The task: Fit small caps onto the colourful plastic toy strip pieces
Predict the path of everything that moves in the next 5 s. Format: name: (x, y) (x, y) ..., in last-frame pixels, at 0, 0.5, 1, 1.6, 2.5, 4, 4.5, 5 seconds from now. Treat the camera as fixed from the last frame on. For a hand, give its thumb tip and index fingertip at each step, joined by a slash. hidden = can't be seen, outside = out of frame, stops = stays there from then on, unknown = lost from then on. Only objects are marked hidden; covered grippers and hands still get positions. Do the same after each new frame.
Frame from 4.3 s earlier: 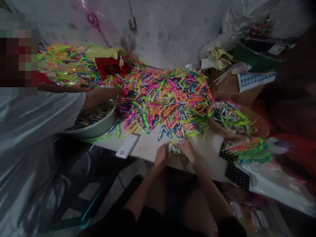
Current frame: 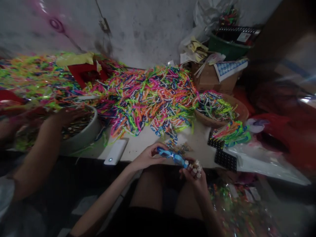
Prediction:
bundle of white-capped tubes: (196, 169) (195, 169) (196, 171) (197, 171) (198, 170) (197, 169) (196, 174) (197, 177)
blue plastic toy strip piece: (172, 156) (180, 165) (180, 167) (180, 166) (178, 163) (169, 169) (176, 172) (179, 176)
left hand: (166, 158)/(166, 151) (181, 173)/(184, 162) (179, 175)/(182, 164) (178, 173)/(182, 162) (174, 168)/(176, 157) (180, 161)/(180, 165) (179, 175)/(183, 166) (179, 181)/(186, 167)
right hand: (183, 168)/(187, 159) (183, 168)/(186, 166) (185, 171)/(188, 173) (186, 171)/(188, 173) (187, 169)/(190, 174) (191, 171)/(190, 165) (192, 175)/(187, 168) (194, 180)/(188, 174)

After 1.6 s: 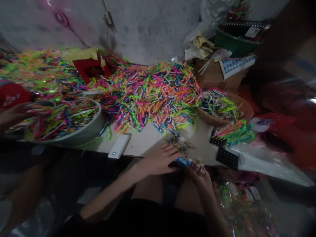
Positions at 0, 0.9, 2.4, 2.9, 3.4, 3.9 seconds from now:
bundle of white-capped tubes: (198, 167) (199, 167) (199, 165) (197, 170) (198, 173) (192, 173)
blue plastic toy strip piece: (181, 162) (180, 159) (171, 164) (178, 167) (180, 171) hidden
left hand: (179, 169)/(184, 157) (176, 164)/(178, 153) (181, 157)/(181, 161) (180, 170)/(185, 161) (180, 176)/(188, 163) (179, 176)/(187, 168)
right hand: (187, 167)/(189, 169) (188, 165)/(191, 169) (192, 167)/(191, 161) (193, 170)/(189, 164) (196, 175)/(190, 169) (191, 177)/(186, 171)

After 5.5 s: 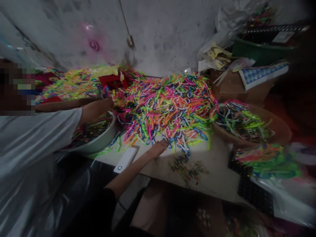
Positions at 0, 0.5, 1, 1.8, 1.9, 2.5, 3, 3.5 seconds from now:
bundle of white-capped tubes: hidden (197, 220) (195, 208) (208, 197) (214, 197) (226, 220) (215, 216) (213, 214)
colourful plastic toy strip piece: hidden hidden (172, 144) (181, 154) (183, 165) (185, 193) (185, 198) hidden
left hand: (164, 149)/(167, 145) (170, 149)/(171, 147) (170, 154)/(173, 150) (180, 161)/(181, 157) (181, 170)/(185, 165) (178, 190)/(189, 194) (178, 196)/(192, 201) (164, 169)/(170, 168)

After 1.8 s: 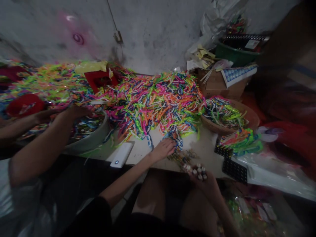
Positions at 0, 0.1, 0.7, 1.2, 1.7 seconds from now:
bundle of white-capped tubes: (199, 172) (203, 169) (212, 178) (204, 178) (203, 183)
colourful plastic toy strip piece: (175, 142) (178, 150) (181, 166) (181, 170) hidden
left hand: (174, 148)/(176, 145) (176, 154)/(179, 150) (175, 165)/(184, 166) (176, 170)/(187, 171) (161, 156)/(166, 155)
right hand: (189, 174)/(191, 172) (192, 169)/(193, 167) (196, 178)/(198, 175) (191, 182)/(193, 178) (192, 184)/(194, 181)

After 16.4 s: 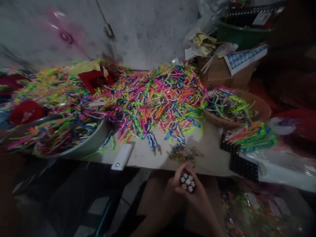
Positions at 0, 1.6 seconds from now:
left hand: (188, 184)/(187, 166) (169, 135)/(167, 135)

